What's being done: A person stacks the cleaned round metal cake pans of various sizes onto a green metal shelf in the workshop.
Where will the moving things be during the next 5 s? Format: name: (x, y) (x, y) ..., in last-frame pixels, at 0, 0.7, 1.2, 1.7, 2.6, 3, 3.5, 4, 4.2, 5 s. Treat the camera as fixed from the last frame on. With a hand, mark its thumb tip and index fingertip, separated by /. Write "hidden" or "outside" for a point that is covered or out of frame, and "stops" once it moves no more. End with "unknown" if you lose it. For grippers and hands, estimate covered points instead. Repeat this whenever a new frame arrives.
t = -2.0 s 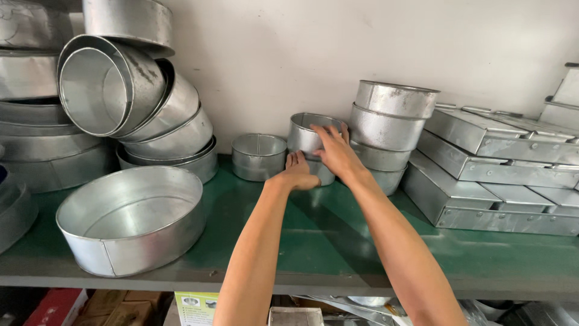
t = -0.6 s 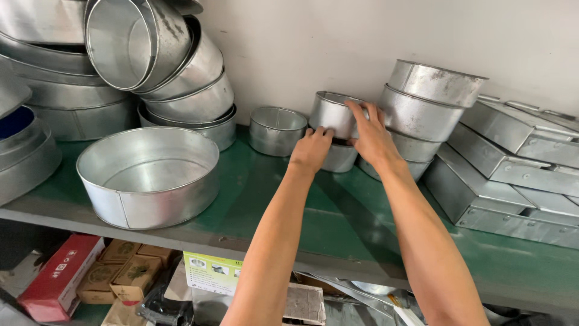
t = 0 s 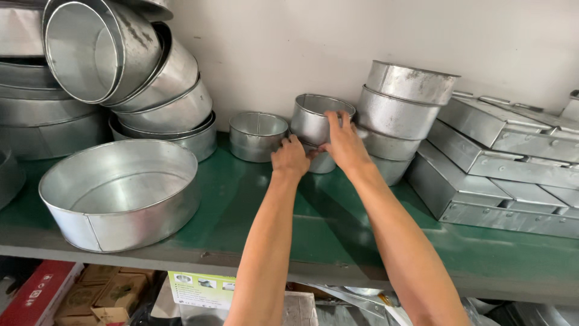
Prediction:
left hand: (316, 152)/(291, 138) (317, 152)/(293, 145) (318, 154)/(294, 144) (318, 151)/(289, 121) (328, 155)/(286, 130) (308, 155)/(278, 131) (233, 240)/(256, 233) outside outside outside
right hand: (321, 150)/(328, 116) (334, 124)/(336, 117) (333, 116)/(334, 115) (334, 126)/(333, 104) (324, 131)/(322, 106) (326, 141)/(321, 102) (234, 195)/(224, 164) outside outside outside

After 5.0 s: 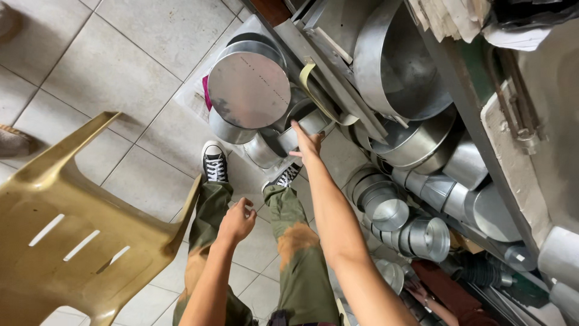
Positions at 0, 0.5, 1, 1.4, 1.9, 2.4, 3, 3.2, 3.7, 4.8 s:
small round metal cake pan: (262, 150) (262, 150) (255, 142) (268, 154) (326, 207) hidden hidden hidden hidden hidden
left hand: (254, 212)/(252, 207) (253, 203)/(251, 194) (275, 157)/(276, 150) (305, 170)/(297, 172) (303, 152)/(289, 155) unknown
right hand: (291, 119)/(320, 133) (300, 147)/(317, 155) (305, 142)/(294, 118) (311, 142)/(303, 119) (360, 182)/(332, 184) unknown

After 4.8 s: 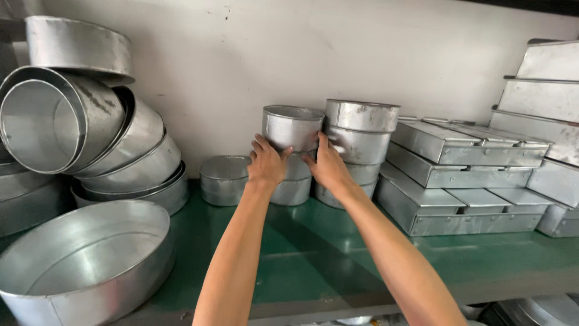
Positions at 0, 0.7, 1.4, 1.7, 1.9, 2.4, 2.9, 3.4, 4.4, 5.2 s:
small round metal cake pan: (292, 129) hidden hidden hidden hidden hidden hidden hidden hidden (306, 144)
small round metal cake pan: outside outside outside outside outside outside outside outside outside (282, 311)
left hand: (291, 145)/(257, 136) outside outside outside outside outside outside outside outside outside/(235, 220)
right hand: (305, 155)/(319, 134) outside outside outside outside outside outside outside outside outside/(338, 245)

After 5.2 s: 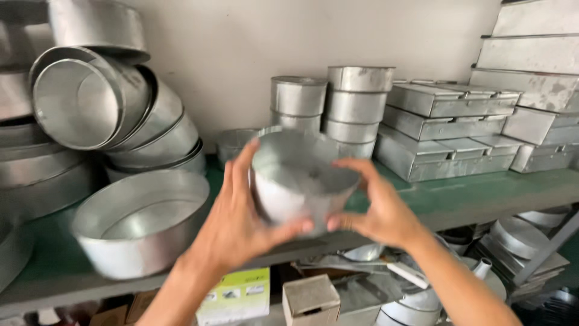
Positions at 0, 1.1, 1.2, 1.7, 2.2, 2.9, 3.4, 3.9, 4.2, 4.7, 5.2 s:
small round metal cake pan: (235, 145) (235, 145) (235, 145) (235, 145) (235, 145) (235, 150) (253, 72) (310, 12) (306, 18) (303, 15) (312, 26)
small round metal cake pan: (303, 181) (296, 56) (296, 57) (294, 59) stops
left hand: (308, 233)/(252, 141) (305, 75)/(263, 68) (304, 77)/(264, 69) (306, 71)/(265, 67) (261, 102)/(255, 91) (208, 195)/(198, 180) (230, 115)/(219, 102) (295, 55)/(250, 42) (314, 72)/(253, 49) (311, 69)/(256, 57) (277, 70)/(248, 81)
right hand: (331, 226)/(335, 161) (301, 65)/(321, 47) (301, 65)/(319, 45) (305, 71)/(304, 35) (321, 69)/(320, 50) (238, 159)/(233, 142) (285, 67)/(281, 64) (328, 5)/(322, 0) (301, 43)/outside (304, 43)/outside (340, 45)/(347, 9)

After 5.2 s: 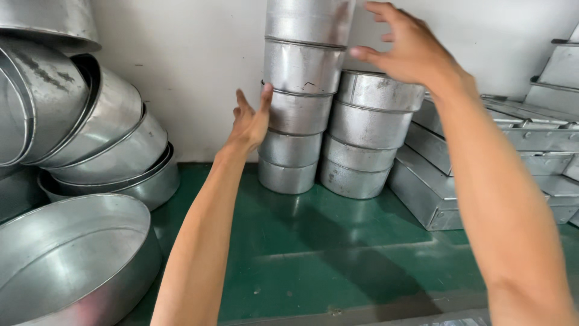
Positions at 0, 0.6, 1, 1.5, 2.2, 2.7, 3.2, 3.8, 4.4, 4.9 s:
left hand: (265, 85)/(235, 91) (327, 178)/(310, 175) (369, 168)/(320, 160) (360, 171)/(321, 157) outside outside outside unknown
right hand: (353, 55)/(369, 4) (378, 124)/(397, 70) (379, 118)/(398, 79) (382, 123)/(407, 67) (338, 212)/(338, 184) outside (94, 196)/(112, 183) outside outside outside

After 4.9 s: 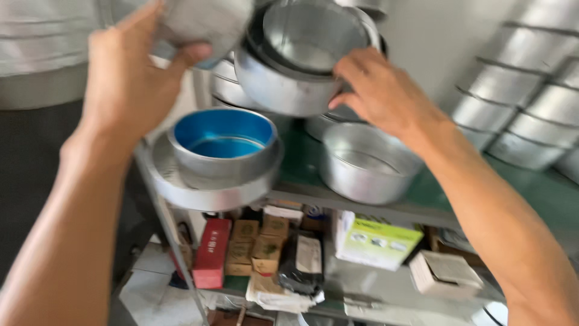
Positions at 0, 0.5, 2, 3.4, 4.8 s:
medium round metal cake pan: (199, 25) (367, 95) (385, 158) stops
stained round metal cake pan: (291, 80) (472, 159) (476, 171) (468, 163) (429, 158)
medium round metal cake pan: (294, 60) (488, 143) (486, 136) (359, 120) (378, 115)
small round metal cake pan: (312, 36) (496, 132) (577, 185) (577, 185) (561, 189)
left hand: (203, 46)/(176, 23) (359, 136)/(343, 121) (484, 169)/(458, 150) (371, 145)/(345, 133) (378, 140)/(362, 140)
right hand: (330, 104)/(339, 78) (516, 182)/(512, 162) (532, 196)/(539, 168) (488, 210)/(501, 197) (544, 198)/(574, 170)

